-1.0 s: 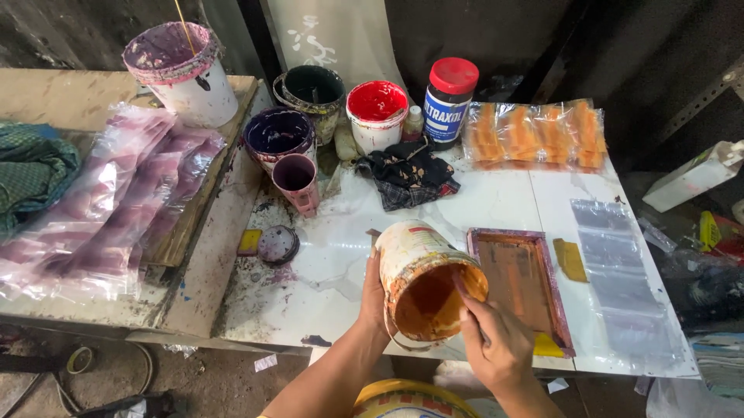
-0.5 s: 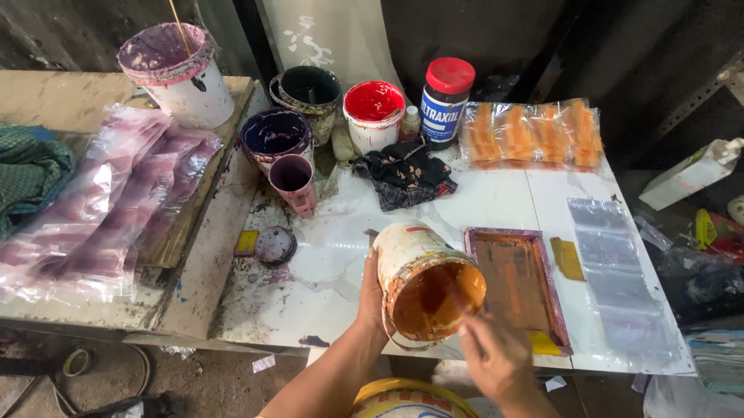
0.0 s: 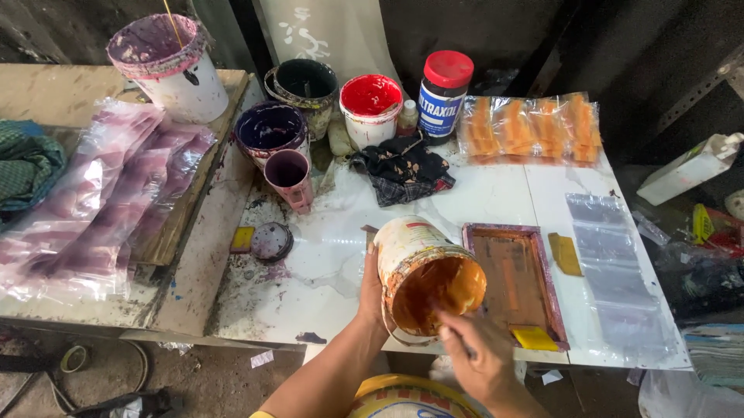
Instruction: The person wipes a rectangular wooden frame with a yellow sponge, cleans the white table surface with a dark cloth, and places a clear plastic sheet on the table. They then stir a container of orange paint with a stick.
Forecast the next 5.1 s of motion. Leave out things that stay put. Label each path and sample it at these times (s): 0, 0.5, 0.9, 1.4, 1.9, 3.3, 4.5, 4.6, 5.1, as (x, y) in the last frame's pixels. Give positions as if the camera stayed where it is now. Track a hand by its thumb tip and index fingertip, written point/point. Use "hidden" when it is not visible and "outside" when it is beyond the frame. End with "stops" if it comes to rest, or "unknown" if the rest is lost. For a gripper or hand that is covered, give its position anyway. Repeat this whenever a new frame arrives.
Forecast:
paint stirring stick: (449, 324) (439, 322) (439, 326) (437, 321) (444, 311) (462, 300) (427, 333) (439, 323) (451, 311)
left hand: (372, 243)/(414, 239) (371, 245)/(412, 245) (375, 245)/(410, 245) (375, 245)/(418, 246) (374, 244)/(413, 241) (366, 241)/(409, 240) (378, 249)/(429, 251) (381, 248)/(425, 248) (370, 248)/(418, 249)
right hand: (445, 330)/(441, 318) (438, 341)/(436, 331) (433, 341)/(432, 332) (434, 336)/(430, 319) (444, 320)/(444, 308) (461, 311)/(464, 301) (422, 345)/(419, 332) (431, 329)/(431, 320) (448, 309)/(449, 304)

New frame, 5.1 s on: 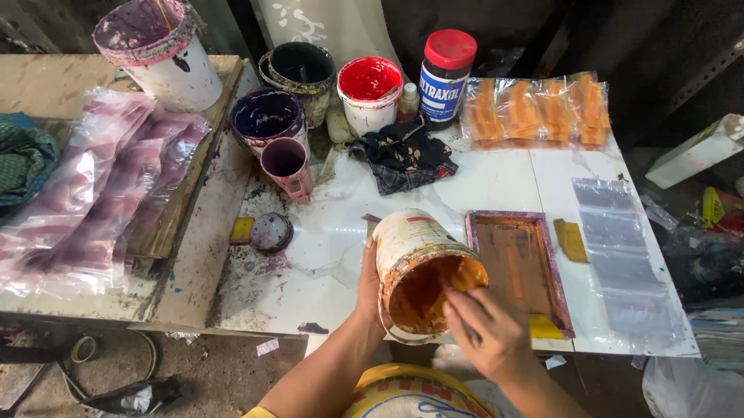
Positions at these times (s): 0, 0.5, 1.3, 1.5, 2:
right hand: (451, 300)/(452, 294) (457, 304)/(455, 294) (446, 305)/(448, 297) (445, 321)/(439, 307) (452, 317)/(447, 308)

